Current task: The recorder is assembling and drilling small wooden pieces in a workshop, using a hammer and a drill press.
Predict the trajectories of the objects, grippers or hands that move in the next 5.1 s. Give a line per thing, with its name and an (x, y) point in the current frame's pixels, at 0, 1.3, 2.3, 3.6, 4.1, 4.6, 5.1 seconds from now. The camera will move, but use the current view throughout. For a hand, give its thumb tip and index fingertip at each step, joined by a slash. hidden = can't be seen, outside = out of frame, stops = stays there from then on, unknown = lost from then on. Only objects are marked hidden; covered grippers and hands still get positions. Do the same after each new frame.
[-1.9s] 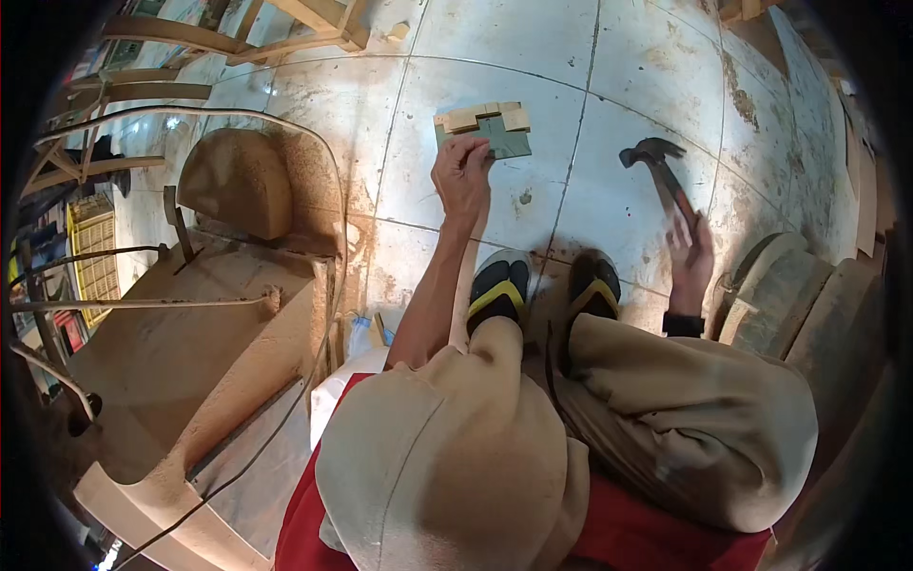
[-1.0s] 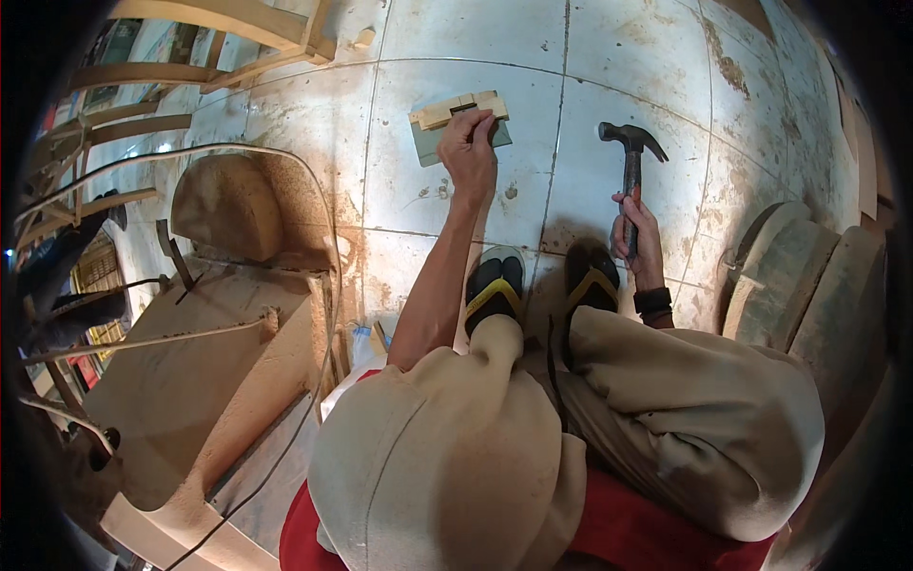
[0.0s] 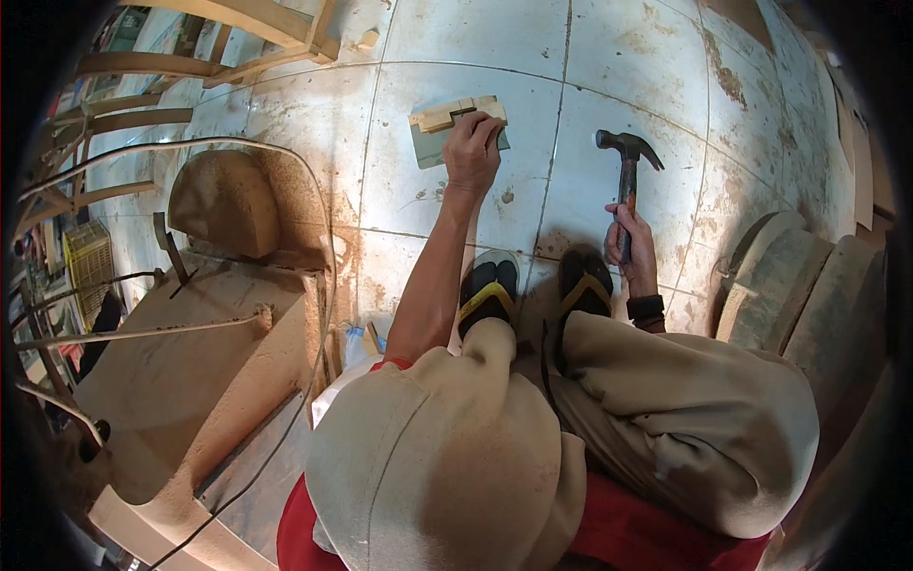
claw hammer: (628, 180) (622, 150) (532, 122) (564, 122) (543, 112) (570, 125) (572, 125)
left hand: (499, 126)/(498, 122) (492, 110)/(492, 109) (492, 113)/(479, 100) (499, 124)/(462, 98) stops
right hand: (625, 204)/(609, 207) (605, 194)/(608, 173) (549, 170)/(551, 137) (569, 171)/(573, 142) (552, 162)/(558, 131) (557, 173)/(563, 144) (559, 177)/(566, 144)

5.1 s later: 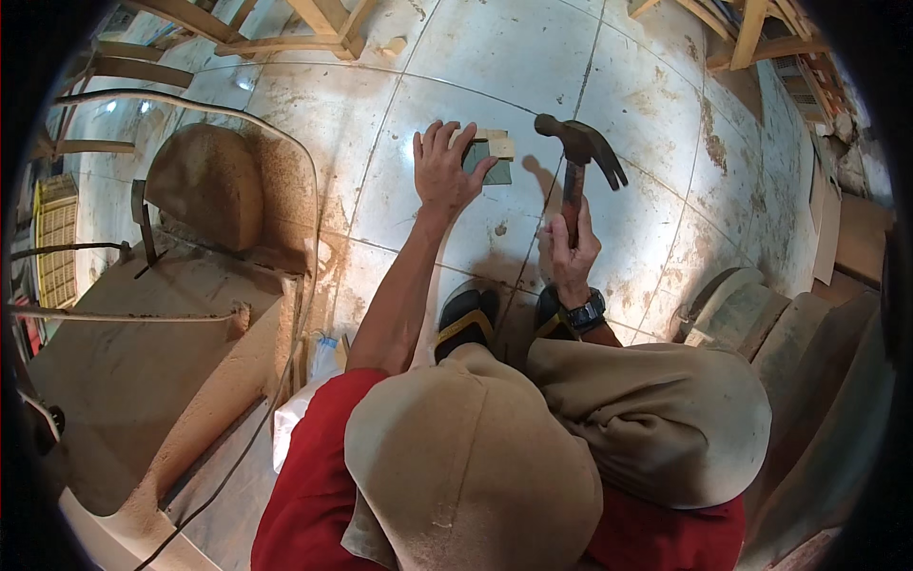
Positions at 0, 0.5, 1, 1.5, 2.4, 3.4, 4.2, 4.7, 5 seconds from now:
claw hammer: (575, 174) (545, 167) (534, 173) (618, 200) (622, 202) (547, 176) (557, 188) stops
green board jig with wooden blocks: (478, 157) (480, 156) (483, 153) (473, 156) (476, 157) (457, 140) (468, 142) (459, 157) (457, 161)
left hand: (495, 160)/(478, 128) (491, 161)/(477, 128) (493, 158)/(480, 125) (515, 165)/(516, 136) (512, 166)/(517, 140) (458, 187)/(461, 179) (450, 113)/(449, 110) (469, 145)/(473, 141) (470, 154)/(469, 149)
right hand: (555, 220)/(566, 190) (551, 219)/(562, 186) (552, 221)/(561, 189) (619, 220)/(614, 207) (624, 224)/(619, 211) (542, 213)/(557, 195) (549, 220)/(548, 215) stops

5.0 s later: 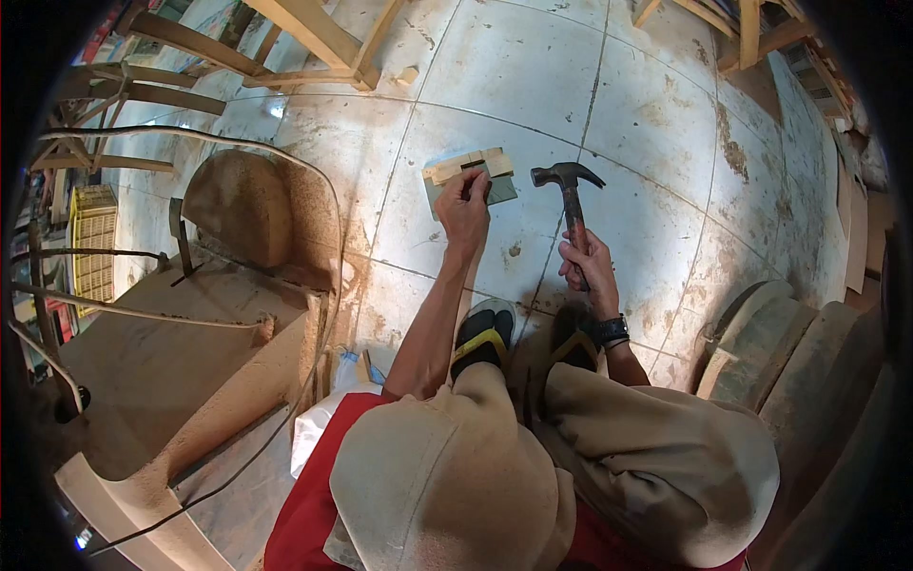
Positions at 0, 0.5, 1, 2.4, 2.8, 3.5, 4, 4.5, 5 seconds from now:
claw hammer: (572, 210) (571, 208) (572, 212) (531, 174) (536, 172) (550, 168) (534, 181) (556, 159) (534, 185)
green board jig with wooden blocks: (469, 183) (467, 179) (466, 181) (469, 178) (467, 180) (479, 174) (481, 175) stops
left hand: (480, 175)/(480, 170) (477, 170)/(480, 164) (481, 168)/(481, 163) (501, 165)/(489, 172) (499, 163)/(487, 170) (489, 178)/(462, 145) (492, 178)/(469, 146) (492, 182)/(466, 146) (496, 185)/(467, 145)
right hand: (563, 244)/(565, 237) (563, 244)/(564, 237) (562, 248)/(564, 237) (553, 213)/(548, 182) (551, 213)/(549, 180) (555, 219)/(557, 185) (553, 218)/(551, 188) (558, 216)/(559, 181) (559, 224)/(554, 193)

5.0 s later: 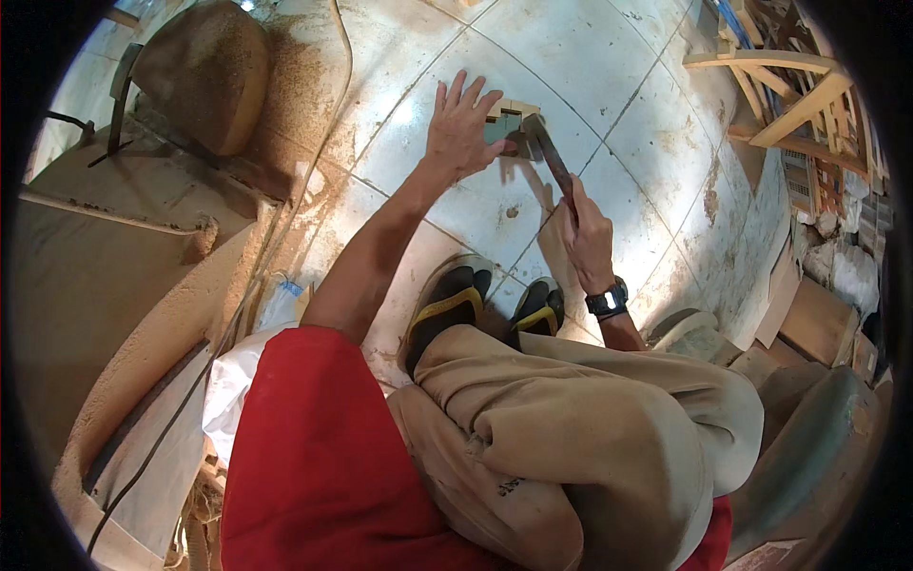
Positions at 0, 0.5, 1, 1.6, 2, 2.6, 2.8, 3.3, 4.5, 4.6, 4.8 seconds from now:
claw hammer: (553, 158) (592, 136) (613, 226) (640, 318) hidden (833, 502) hidden hidden hidden hidden hidden
green board jig with wooden blocks: (502, 127) (498, 127) (505, 129) (483, 146) (497, 245) hidden outside outside outside outside outside
left hand: (508, 142)/(498, 92) (508, 145)/(497, 95) (503, 167)/(516, 123) (507, 127)/(478, 151) (468, 261)/(459, 228) unknown
right hand: (570, 206)/(581, 177) (593, 195)/(614, 162) (603, 257)/(612, 241) (644, 337)/(630, 334) unknown

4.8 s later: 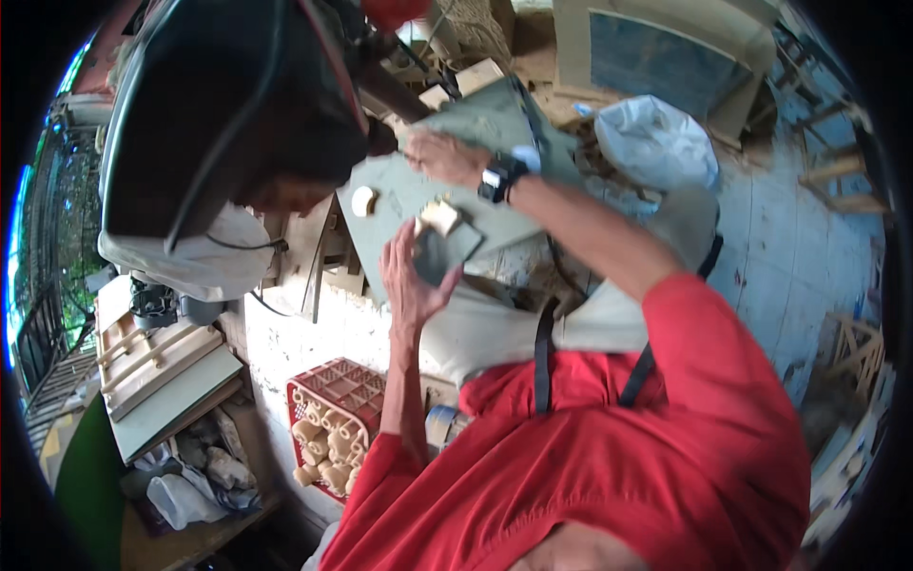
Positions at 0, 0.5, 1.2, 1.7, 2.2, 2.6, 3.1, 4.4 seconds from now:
green board jig with wooden blocks: (445, 243) (419, 212) (437, 209) (440, 206) (436, 216) (447, 206) (451, 201) (446, 207)
plain crescent-shaped wooden piece: (364, 201) (364, 201) (364, 201) (367, 196) (440, 207) (427, 186) stops
left hand: (453, 271)/(405, 226) (417, 231)/(392, 185) (391, 219)/(342, 200) (375, 203)/(349, 187) (442, 214)/(417, 184) (442, 204)/(398, 173) (435, 191)/(418, 180) (429, 191)/(421, 180)
right hand: (407, 172)/(396, 160) (740, 312)/(765, 304) (713, 245)/(722, 208) (472, 187)/(458, 155) (452, 209)/(434, 180) (441, 185)/(426, 169) (446, 182)/(426, 163) (447, 177)/(436, 161)

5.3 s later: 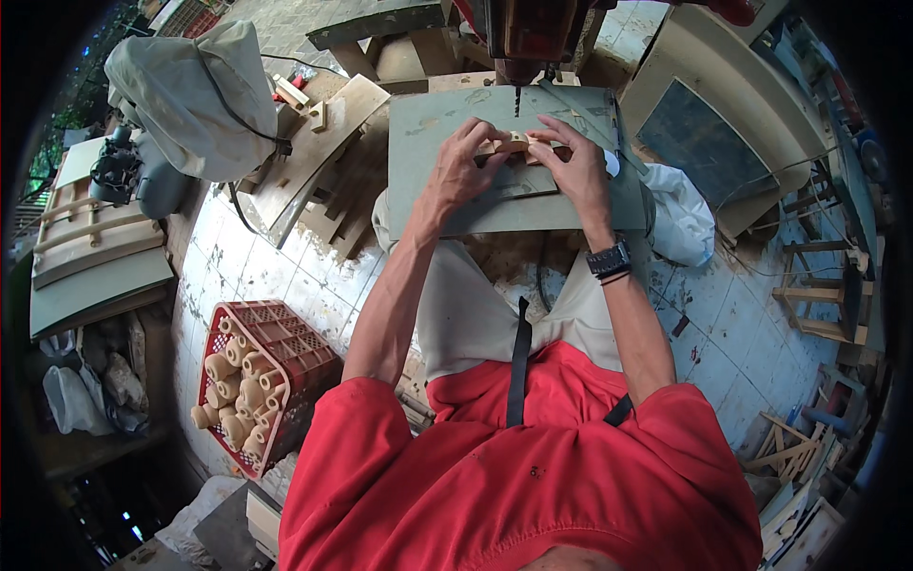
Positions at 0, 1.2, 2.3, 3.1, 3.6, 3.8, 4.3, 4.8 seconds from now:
green board jig with wooden blocks: (516, 170) (515, 150) stops
plain crescent-shaped wooden piece: (514, 144) (510, 127) stops
drill press feed handle with red knob: (728, 7) (689, 28) (641, 37) (637, 41) (648, 28) (652, 13) (641, 40) (624, 33)
left hand: (504, 152)/(503, 137) (507, 133)/(502, 120) stops
right hand: (534, 151)/(532, 127) outside (672, 81)/(666, 44) (657, 91)/(664, 46) (690, 68)/(682, 30) (707, 8)/outside (673, 91)/(667, 51) (592, 64)/(594, 60)

